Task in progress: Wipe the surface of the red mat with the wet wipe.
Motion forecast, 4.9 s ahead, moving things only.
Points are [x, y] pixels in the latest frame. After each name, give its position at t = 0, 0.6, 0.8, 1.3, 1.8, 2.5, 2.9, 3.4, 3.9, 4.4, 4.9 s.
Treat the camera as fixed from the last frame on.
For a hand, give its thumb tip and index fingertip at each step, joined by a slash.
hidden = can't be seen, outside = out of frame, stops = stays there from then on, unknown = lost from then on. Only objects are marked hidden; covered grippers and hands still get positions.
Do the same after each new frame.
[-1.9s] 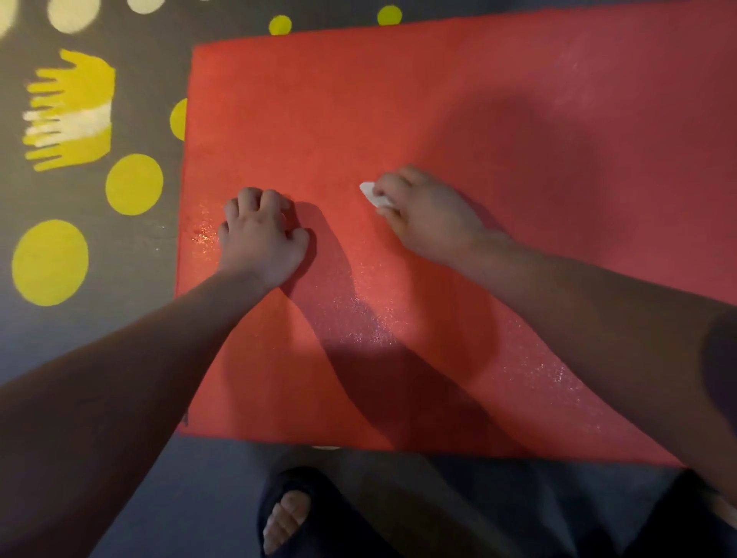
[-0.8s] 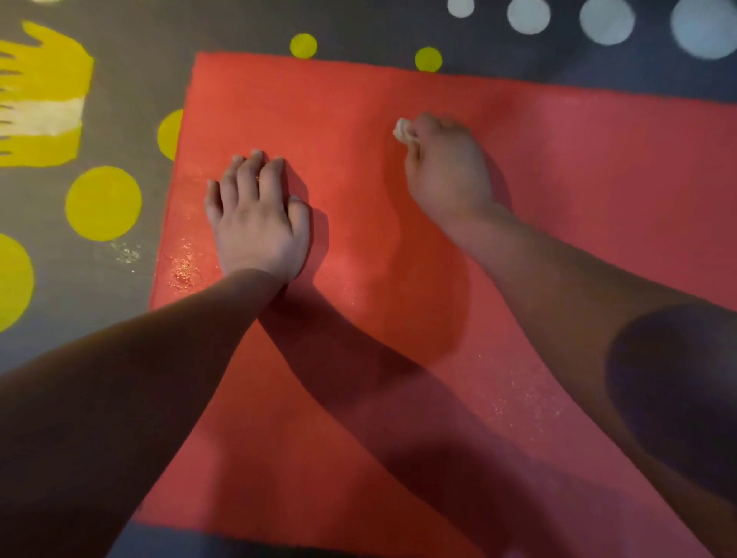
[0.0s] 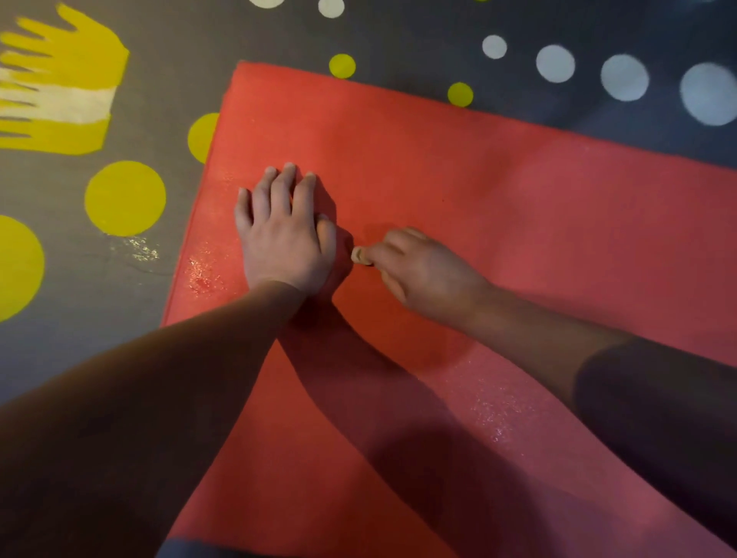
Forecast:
crumpled white wet wipe: [362, 255] [377, 242] [477, 169] [505, 202] [447, 143] [411, 128] [390, 118] [349, 132] [380, 87] [321, 146] [346, 174]
right hand: [384, 268]/[363, 256] [403, 254]/[383, 243] [490, 187]/[488, 176] [515, 226]/[514, 209] [458, 151]/[454, 148] [429, 148]/[415, 133] [395, 137]/[391, 141] [360, 152]/[355, 139] [380, 91]/[391, 93] [336, 163]/[331, 169] [360, 182]/[349, 188]

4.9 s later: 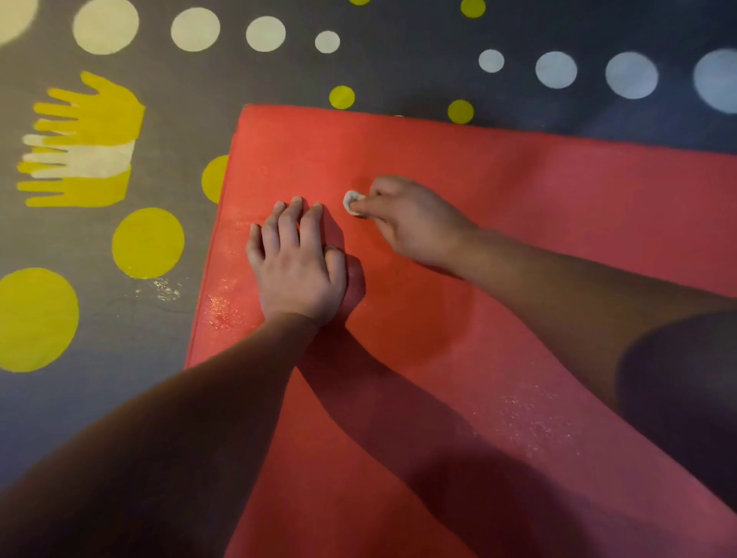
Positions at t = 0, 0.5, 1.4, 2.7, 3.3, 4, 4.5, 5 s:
crumpled white wet wipe: [352, 202] [351, 235] [310, 308] [329, 397] [315, 446] outside outside outside
left hand: [327, 249]/[311, 210] [314, 256]/[306, 219] [242, 442]/[220, 389] outside/[254, 499] outside/[231, 491] outside/[209, 495] outside/[183, 512] outside/[160, 521]
right hand: [366, 210]/[357, 215] [371, 247]/[356, 234] [323, 318]/[316, 315] [336, 404]/[334, 388] [333, 461]/[326, 443] outside outside outside

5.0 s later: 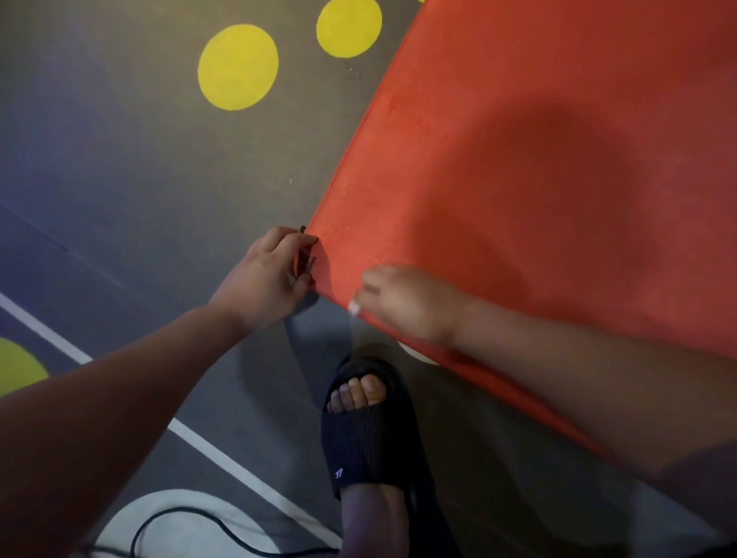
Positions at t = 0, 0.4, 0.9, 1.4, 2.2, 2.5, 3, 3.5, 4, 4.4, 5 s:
crumpled white wet wipe: [354, 307] [328, 309] [317, 250] [313, 206] [408, 166] [388, 232] [409, 205] [380, 203] [367, 182] [345, 179] [368, 106]
left hand: [304, 279]/[308, 242] [272, 268]/[294, 240] [267, 265]/[279, 241] [261, 255]/[275, 239] [321, 225]/[327, 199] [352, 235]/[342, 199] [359, 234]/[336, 196] [349, 237]/[323, 200] [347, 240]/[323, 196] [346, 239]/[321, 199] [308, 212]/[321, 200]
right hand: [358, 306]/[363, 303] [339, 315]/[335, 302] [319, 251]/[333, 249] [320, 207]/[327, 206] [415, 168]/[416, 166] [399, 240]/[394, 233] [418, 216]/[414, 208] [387, 199]/[392, 200] [364, 183]/[375, 185] [348, 176]/[354, 184] [366, 105]/[381, 106]

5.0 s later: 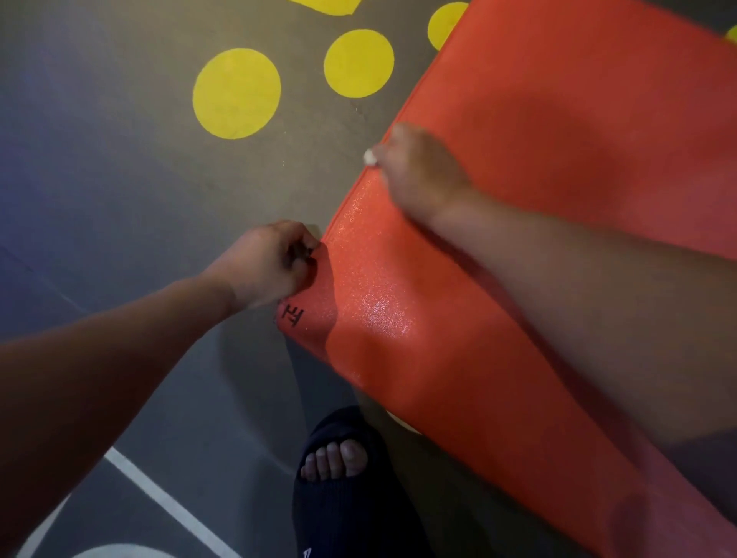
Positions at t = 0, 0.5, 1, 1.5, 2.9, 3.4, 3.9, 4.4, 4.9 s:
crumpled white wet wipe: [371, 158] [463, 80] [439, 176] [498, 134] [434, 96] [458, 40] [473, 14] [569, 49] [570, 60]
left hand: [297, 263]/[313, 250] [361, 240]/[374, 219] [380, 215]/[384, 218] [406, 211]/[409, 205] [437, 206]/[437, 169] [438, 206]/[438, 168] [436, 208]/[439, 170] [437, 208]/[440, 170] [501, 124]/[495, 87]
right hand: [369, 158]/[385, 157] [475, 73]/[479, 74] [441, 207]/[447, 205] [500, 130]/[499, 130] [443, 98]/[432, 101] [471, 44]/[463, 58] [478, 28]/[479, 23] [564, 53]/[565, 19] [584, 45]/[569, 42]

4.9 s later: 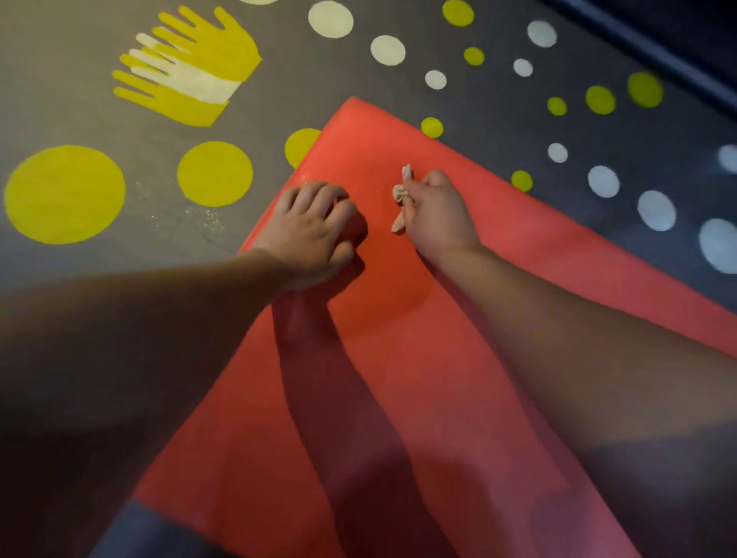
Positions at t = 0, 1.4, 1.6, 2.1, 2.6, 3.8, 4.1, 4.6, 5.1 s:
crumpled white wet wipe: [402, 196] [351, 115] [396, 128] [484, 232] [461, 262] [296, 254] [342, 189] [273, 204] [262, 309]
left hand: [349, 247]/[344, 211] [340, 245]/[343, 211] [342, 244]/[343, 211] [348, 247]/[344, 215] [282, 313]/[277, 282] [232, 335]/[217, 292] [231, 337]/[218, 293] [216, 338]/[213, 294] [192, 373]/[190, 346]
right hand: [409, 188]/[401, 180] [361, 119]/[354, 128] [400, 129]/[395, 134] [487, 230]/[480, 221] [470, 271]/[466, 246] [306, 269]/[305, 259] [348, 192]/[347, 192] [283, 220]/[278, 220] [267, 323]/[263, 313]

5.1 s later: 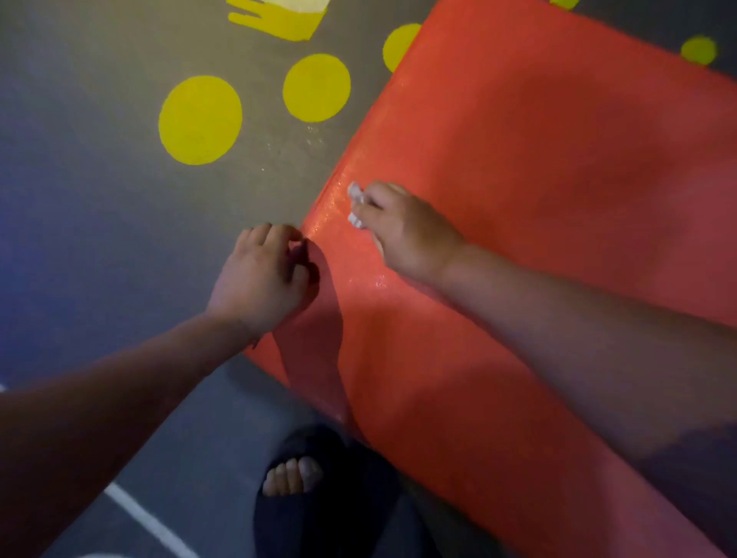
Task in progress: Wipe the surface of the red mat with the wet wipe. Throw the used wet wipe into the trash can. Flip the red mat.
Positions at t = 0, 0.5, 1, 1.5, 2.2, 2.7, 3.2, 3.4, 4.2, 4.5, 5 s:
crumpled white wet wipe: [356, 207] [569, 419] hidden hidden hidden hidden hidden outside outside stops
left hand: [297, 264]/[295, 244] [523, 508]/[494, 472] unknown
right hand: [360, 217]/[357, 214] outside/[702, 517] unknown

